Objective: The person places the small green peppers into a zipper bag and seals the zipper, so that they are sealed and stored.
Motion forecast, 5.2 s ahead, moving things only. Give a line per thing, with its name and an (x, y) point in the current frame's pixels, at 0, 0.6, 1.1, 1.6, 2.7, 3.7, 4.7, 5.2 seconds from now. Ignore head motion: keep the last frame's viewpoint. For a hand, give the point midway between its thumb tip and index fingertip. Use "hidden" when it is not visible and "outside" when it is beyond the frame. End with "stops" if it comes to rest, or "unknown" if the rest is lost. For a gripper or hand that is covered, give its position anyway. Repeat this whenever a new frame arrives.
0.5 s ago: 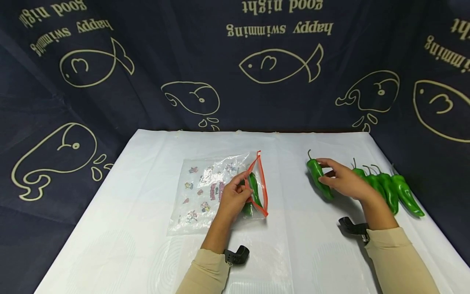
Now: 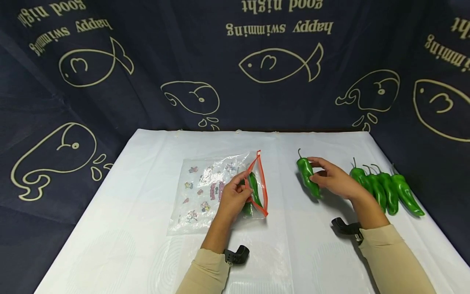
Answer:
green pepper: (308, 177) (289, 179) (275, 180) (265, 181) (259, 187) (259, 188) (258, 188) (255, 189)
right hand: (310, 168) (292, 170) (279, 171) (269, 172) (262, 178) (261, 181) (262, 183) (259, 186)

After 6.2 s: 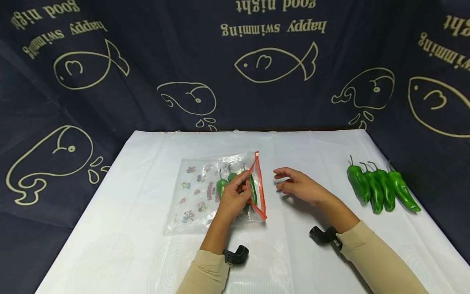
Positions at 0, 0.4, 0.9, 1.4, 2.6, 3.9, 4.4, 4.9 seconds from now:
green pepper: (359, 183) (359, 183) (359, 183) (359, 183) (359, 184) (348, 186) (342, 184) (330, 182)
right hand: (278, 179) (293, 174) (306, 176) (323, 174) (358, 170) (348, 177) (344, 175) (332, 171)

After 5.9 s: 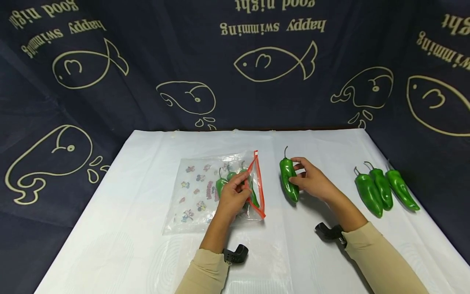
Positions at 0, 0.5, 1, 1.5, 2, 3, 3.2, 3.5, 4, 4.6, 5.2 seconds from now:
green pepper: (289, 180) (270, 183) (261, 187) (258, 188) (256, 189) (244, 193) stops
right hand: (291, 170) (271, 174) (262, 177) (260, 179) (258, 182) (255, 185) (255, 186) (256, 185) (279, 183) (319, 174) (347, 172)

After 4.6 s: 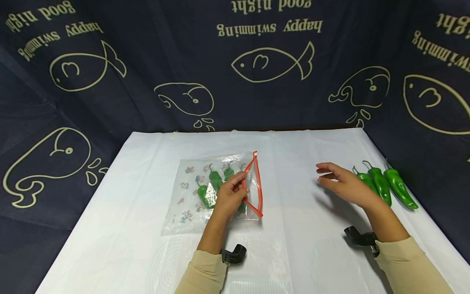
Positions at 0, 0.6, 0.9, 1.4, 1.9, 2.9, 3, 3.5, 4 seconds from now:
green pepper: (368, 186) (368, 186) (368, 186) (368, 186) (368, 194) (363, 194) (363, 194) (359, 191) (351, 188)
right hand: (318, 174) (345, 172) (357, 172) (368, 179) (367, 182) (365, 182) (365, 182) (362, 180) (350, 178)

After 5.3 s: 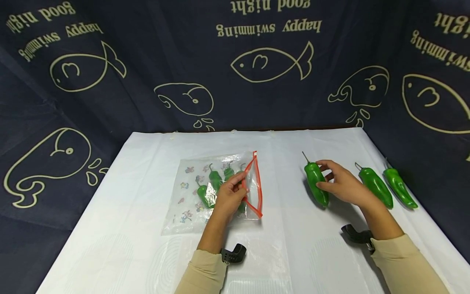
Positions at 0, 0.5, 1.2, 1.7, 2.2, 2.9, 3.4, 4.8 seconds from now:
green pepper: (317, 184) (301, 182) (281, 179) (268, 176) (261, 178) (257, 188) (254, 187) (240, 194)
right hand: (318, 174) (303, 173) (283, 170) (271, 166) (264, 168) (260, 180) stops

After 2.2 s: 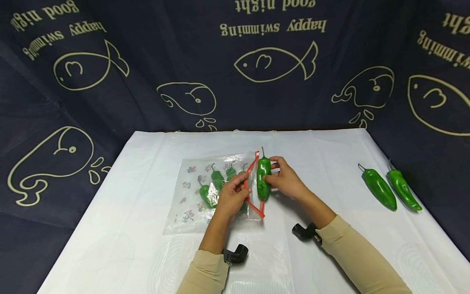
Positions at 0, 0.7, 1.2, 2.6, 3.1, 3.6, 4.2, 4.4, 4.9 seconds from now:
green pepper: (264, 178) (259, 188) (256, 188) (242, 195) stops
right hand: (267, 168) (262, 180) (260, 180) (259, 179) (282, 175) (305, 172) (336, 166) (345, 167) (371, 168)

